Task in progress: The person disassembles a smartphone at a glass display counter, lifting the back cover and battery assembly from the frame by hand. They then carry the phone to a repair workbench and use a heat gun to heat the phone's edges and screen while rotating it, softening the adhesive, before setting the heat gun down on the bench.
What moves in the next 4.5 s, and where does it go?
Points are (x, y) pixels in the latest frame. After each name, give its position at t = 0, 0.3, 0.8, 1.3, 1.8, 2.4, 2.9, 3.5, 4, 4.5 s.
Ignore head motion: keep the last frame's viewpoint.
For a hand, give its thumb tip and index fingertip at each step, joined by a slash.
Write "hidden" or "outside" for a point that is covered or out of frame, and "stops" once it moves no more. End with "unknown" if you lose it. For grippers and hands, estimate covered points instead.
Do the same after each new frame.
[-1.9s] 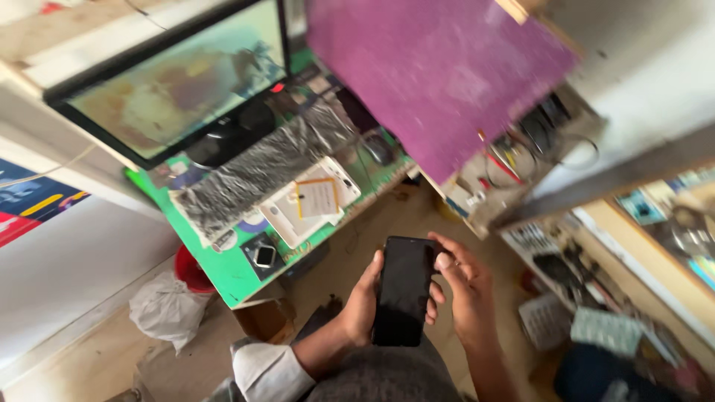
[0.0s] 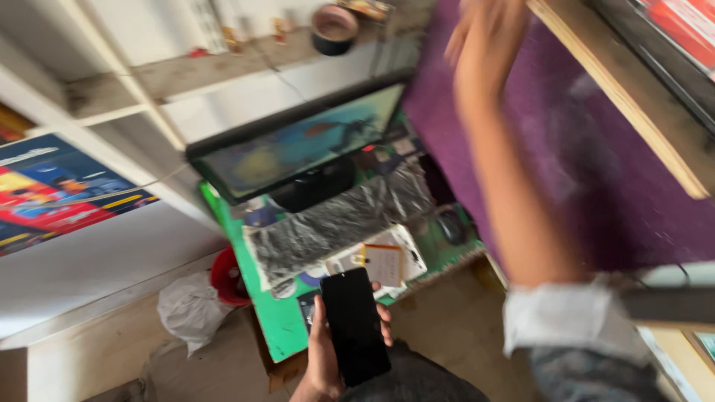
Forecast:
black smartphone: (355, 326) (406, 325) (568, 380) (612, 362) (613, 341) (625, 355) (630, 363) outside outside outside
yellow and black heat gun: hidden hidden hidden (659, 120) (659, 120) (681, 126) outside outside outside outside
left hand: (314, 293)/(377, 286) (372, 290)/(431, 296) (533, 346)/(582, 349) (584, 328)/(621, 329) (579, 326)/(602, 300) (591, 354)/(608, 310) (596, 349)/(632, 326) (678, 389)/(700, 372) outside outside
right hand: outside (479, 318)/(470, 305) outside outside (596, 137)/(638, 110) (636, 147)/(633, 129) outside outside outside (663, 372)/(649, 367)

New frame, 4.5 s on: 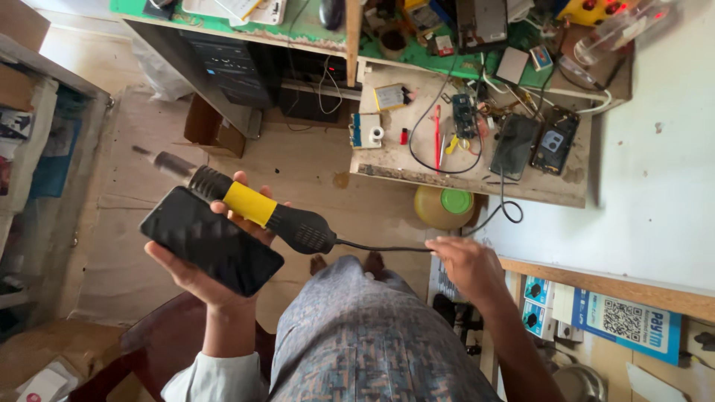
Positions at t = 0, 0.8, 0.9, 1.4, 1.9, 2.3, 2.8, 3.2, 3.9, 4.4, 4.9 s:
black smartphone: (212, 241) (184, 241) (192, 243) (241, 256) (243, 263) (236, 286) (219, 333) (210, 320) (195, 340) (207, 349) (236, 333)
yellow and black heat gun: (252, 205) (217, 211) (227, 217) (289, 226) (379, 222) (364, 238) (382, 235) (348, 273) (307, 306) (357, 286) (444, 248)
left hand: (146, 248)/(221, 203) (116, 245)/(197, 193) (124, 244)/(210, 183) (188, 240)/(271, 218) (192, 251)/(262, 223) (179, 289)/(238, 243) (161, 349)/(213, 289) (151, 323)/(200, 282) (141, 344)/(191, 299) (156, 367)/(204, 310) (189, 341)/(236, 294)
right hand: (440, 253)/(431, 243) (358, 288)/(364, 250) (352, 273)/(358, 220) (306, 250)/(316, 221) (381, 230)/(400, 215) (389, 198)/(365, 213) (380, 212)/(413, 188) (382, 234)/(380, 226) (351, 267)/(369, 230) (401, 243)/(419, 219) (490, 219)/(486, 219)

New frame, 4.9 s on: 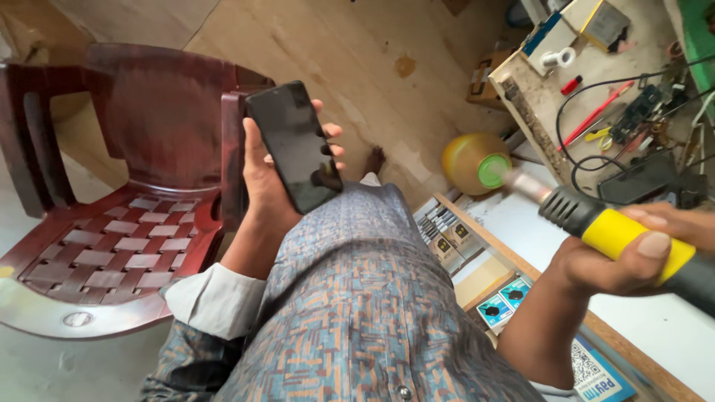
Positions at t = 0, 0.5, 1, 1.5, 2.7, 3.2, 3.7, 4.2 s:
black smartphone: (295, 147) (359, 149) (403, 133) (411, 134) (382, 137) (375, 156) stops
yellow and black heat gun: (637, 246) (633, 278) (619, 190) (611, 158) (603, 112) (567, 141) (547, 159) (534, 156)
left hand: (244, 118)/(316, 105) (317, 101)/(387, 104) (380, 72)/(450, 88) (385, 68)/(460, 87) (356, 85)/(424, 89) (345, 107)/(413, 112) (338, 105)/(418, 122) (341, 105)/(420, 125)
right hand: (659, 241)/(639, 234) (664, 275)/(641, 235) (635, 165)/(652, 141) (606, 132)/(637, 102) (615, 60)/(626, 45) (576, 101)/(597, 75) (553, 122)/(567, 101) (532, 121)/(548, 98)

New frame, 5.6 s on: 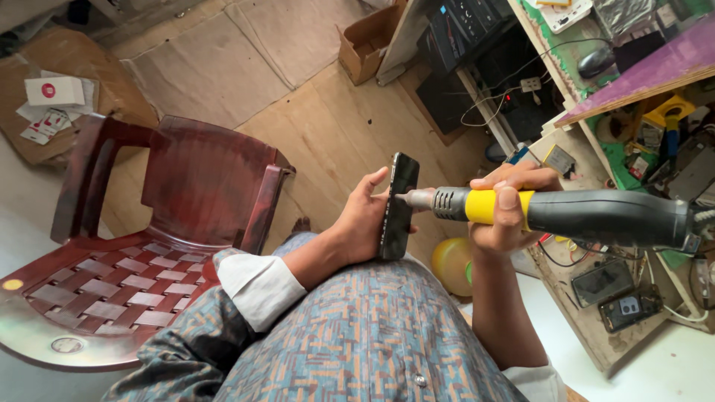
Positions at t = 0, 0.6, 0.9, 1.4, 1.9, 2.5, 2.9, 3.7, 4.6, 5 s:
black smartphone: (399, 208) (400, 210) (399, 211) (396, 209) (390, 203) (382, 203) (379, 203) (379, 205) stops
yellow and black heat gun: (508, 209) (494, 210) (495, 203) (494, 203) (490, 228) (479, 244) (479, 246) (495, 236) stops
left hand: (384, 168)/(429, 195) (377, 165)/(428, 197) (379, 170)/(426, 191) (382, 171)/(418, 184) (373, 167)/(407, 177) (361, 169)/(395, 175) (354, 170)/(391, 175) (350, 172)/(392, 174) (344, 171)/(393, 172) (348, 171)/(399, 176)
right hand: (507, 188)/(508, 184) (486, 193)/(494, 184) (484, 182)/(495, 174) (484, 182)/(495, 174) (483, 213)/(488, 202) (471, 230)/(473, 219) (469, 234)/(473, 222) (486, 218)/(491, 216) stops

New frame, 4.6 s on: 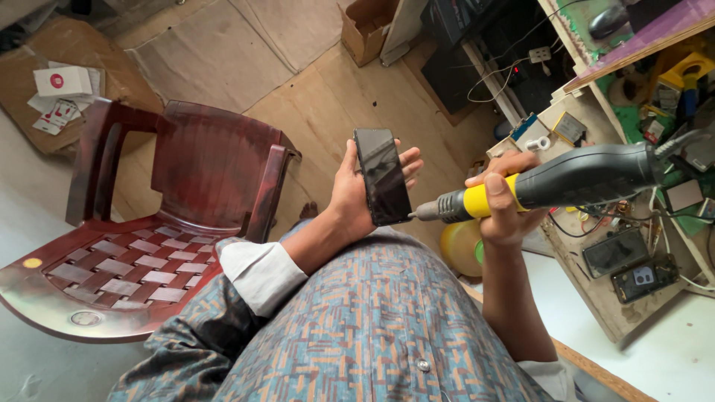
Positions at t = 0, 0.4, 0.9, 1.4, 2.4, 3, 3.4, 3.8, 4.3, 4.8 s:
black smartphone: (382, 178) (385, 180) (388, 180) (391, 181) (396, 186) (402, 185) stops
yellow and black heat gun: (500, 195) (502, 195) (503, 180) (507, 166) (512, 128) (505, 117) (498, 113) stops
left hand: (348, 141)/(398, 141) (352, 140)/(404, 143) (360, 139)/(410, 147) (364, 139)/(413, 148) (373, 142)/(424, 159) (379, 141)/(432, 159) (382, 142)/(434, 160) (381, 142)/(431, 160) stops
right hand: (491, 176)/(496, 174) (494, 177)/(501, 174) (495, 163)/(501, 161) (501, 144)/(510, 142) (504, 105)/(539, 92) (493, 90)/(514, 88) (490, 87)/(536, 66) (486, 78)/(524, 63) (484, 88)/(529, 63) (490, 80)/(542, 56)

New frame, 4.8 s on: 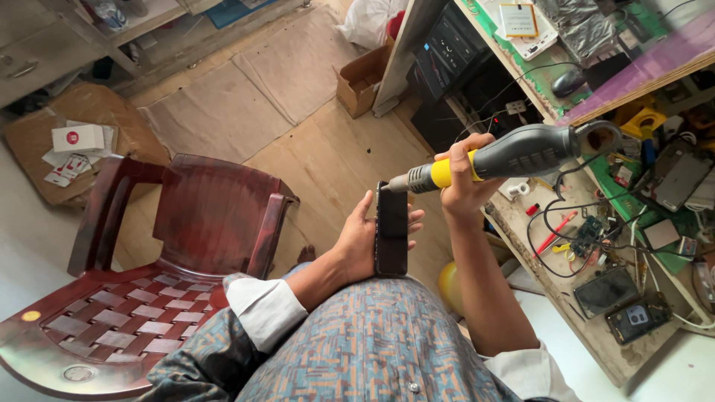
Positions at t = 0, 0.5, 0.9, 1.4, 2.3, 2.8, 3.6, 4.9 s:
black smartphone: (391, 229) (391, 227) (392, 227) (391, 226) (391, 224) (389, 220) (385, 214) (380, 215)
yellow and black heat gun: (464, 169) (465, 175) (467, 175) (466, 193) (461, 185) (465, 191) (466, 199) (465, 211)
left hand: (368, 191)/(413, 205) (367, 188)/(413, 202) (368, 188)/(414, 203) (363, 187)/(414, 208) (358, 186)/(411, 202) (354, 181)/(410, 201) (349, 181)/(403, 196) (344, 184)/(397, 197)
right hand: (457, 143)/(498, 124) (457, 152)/(490, 133) (459, 153)/(490, 137) (460, 175)/(473, 164) (455, 165)/(471, 155) (458, 176)/(472, 165) (458, 182)/(464, 177) (454, 196)/(458, 190)

